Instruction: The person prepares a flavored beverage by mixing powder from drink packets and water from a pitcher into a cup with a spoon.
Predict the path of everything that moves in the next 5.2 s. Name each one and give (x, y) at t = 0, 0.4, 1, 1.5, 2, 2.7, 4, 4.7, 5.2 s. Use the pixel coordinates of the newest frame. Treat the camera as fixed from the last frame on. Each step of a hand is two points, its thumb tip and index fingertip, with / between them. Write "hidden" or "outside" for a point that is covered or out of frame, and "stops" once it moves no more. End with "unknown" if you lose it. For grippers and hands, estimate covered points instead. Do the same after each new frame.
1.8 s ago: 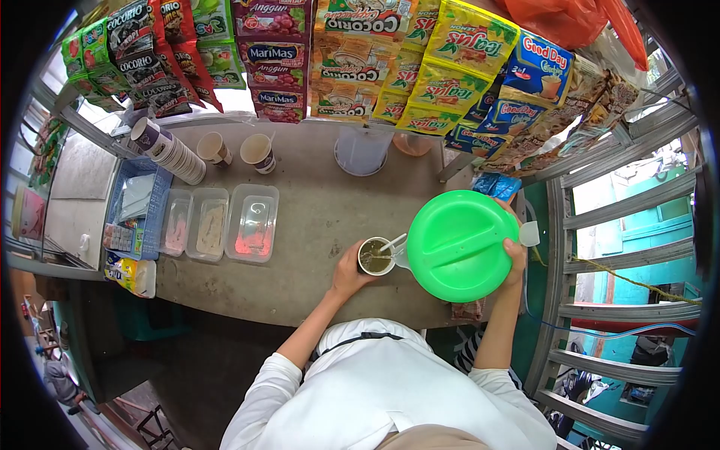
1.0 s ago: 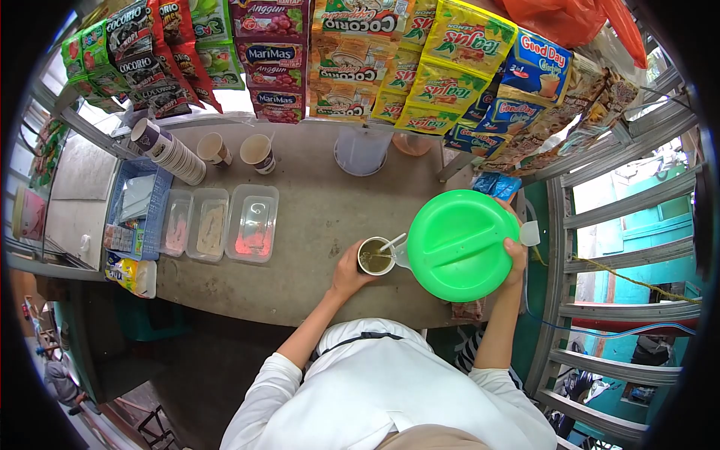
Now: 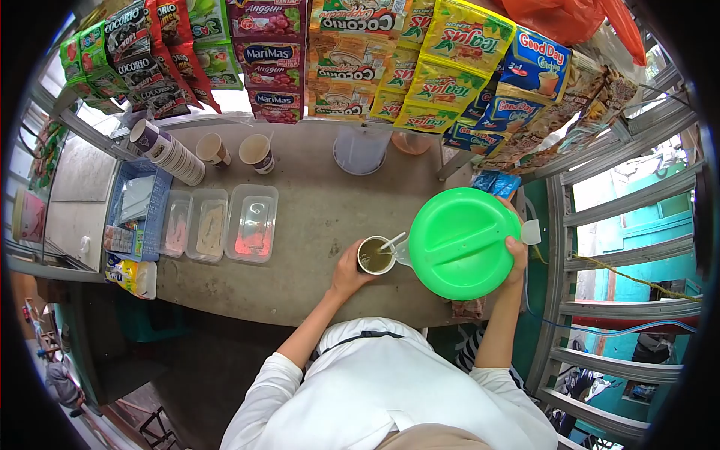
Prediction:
clear pitcher with green lid: (465, 244) (466, 244) (469, 244) (481, 242) (497, 236) stops
white plastic spoon: (391, 242) (391, 242) (391, 242) (391, 242) (391, 242) (391, 242) (384, 261) stops
right hand: (510, 239)/(498, 200) (511, 239)/(498, 202) (514, 241)/(502, 204) (529, 240)/(515, 204) (553, 231)/(535, 220) (433, 283)/(448, 268) (386, 267)/(383, 263) (387, 272)/(385, 273) (384, 265)/(380, 264)

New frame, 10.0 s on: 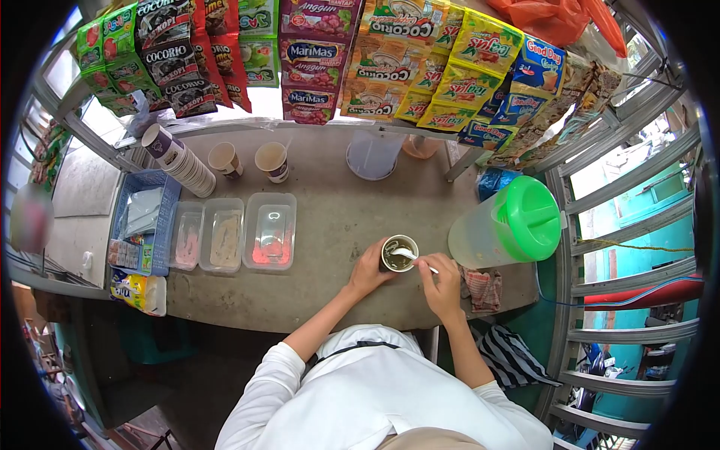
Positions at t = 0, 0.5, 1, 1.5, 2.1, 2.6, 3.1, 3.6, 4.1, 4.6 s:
purple paper cup: (398, 254) (360, 237) (328, 196) (326, 192) (327, 192) (326, 191) stops
white plastic spoon: (414, 259) (377, 239) (342, 195) (341, 191) (340, 194) stops
left hand: (394, 272)/(387, 238) (361, 256)/(346, 222) (339, 215)/(313, 191) (338, 208)/(310, 186) (339, 210)/(311, 189) (338, 209)/(312, 187) (339, 208)/(311, 186) (339, 208)/(312, 186) (336, 206)/(310, 188) (343, 228)/(307, 207)
right hand: (420, 263)/(417, 263) (387, 252)/(383, 247) (352, 210)/(347, 205) (360, 209)/(354, 204) (359, 220)/(354, 211) (360, 224)/(356, 211) (360, 225)/(356, 210) (361, 227)/(357, 212) (364, 226)/(359, 214) (365, 218)/(360, 206)

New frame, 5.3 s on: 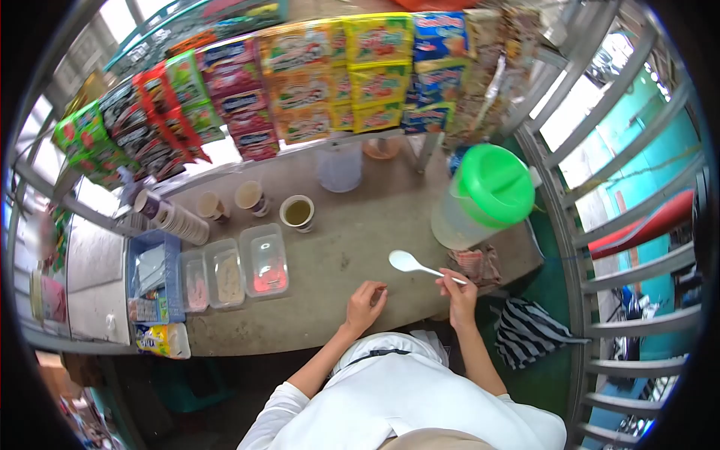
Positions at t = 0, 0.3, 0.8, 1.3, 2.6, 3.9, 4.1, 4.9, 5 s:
white plastic spoon: (422, 268) (501, 274) (509, 265) (487, 274) hidden (327, 257) (337, 259) hidden hidden
left hand: (385, 293)/(383, 286) (451, 279)/(449, 264) (470, 268)/(467, 263) (460, 276)/(464, 274) (315, 271)/(315, 267) (291, 236)/(275, 213) (274, 245)/(260, 226) (222, 297)/(220, 296) (207, 286)/(202, 281)
right hand: (448, 275)/(442, 269) (526, 277)/(516, 274) (531, 268)/(521, 266) (510, 278)/(502, 277) (367, 238)/(360, 227) (299, 237)/(309, 212) (316, 237)/(329, 211) (246, 286)/(236, 253) (222, 278)/(212, 242)

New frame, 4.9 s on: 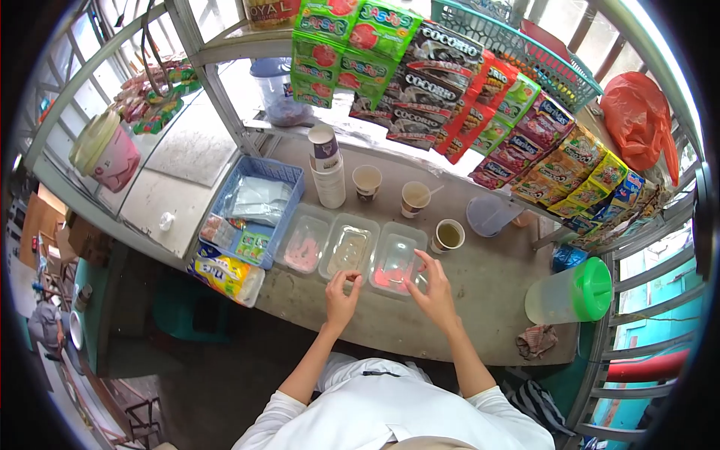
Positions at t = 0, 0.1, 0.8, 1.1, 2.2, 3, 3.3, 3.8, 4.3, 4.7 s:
white plastic spoon: hidden hidden hidden hidden (365, 308) (418, 274) (410, 277) stops
purple paper cup: (323, 141) (323, 141) (324, 141) (323, 140) (340, 265) (351, 288) (377, 309) (376, 305) stops
left hand: (360, 277)/(356, 274) (349, 259)/(344, 251) (322, 176)/(309, 161) (321, 176)/(310, 162) (351, 274)/(331, 235) (364, 304)/(340, 270) (381, 326)/(372, 289) (377, 323)/(376, 285) (374, 324)/(369, 288) (382, 314)/(368, 287)
right hand: (409, 282)/(419, 249) (390, 263)/(403, 227) (310, 152)/(329, 123) (310, 148)/(326, 124) (379, 262)/(370, 256) (440, 281)/(430, 277) (438, 285)/(425, 280) (431, 289)/(420, 283) (430, 287)/(417, 284) (437, 284)/(422, 283)

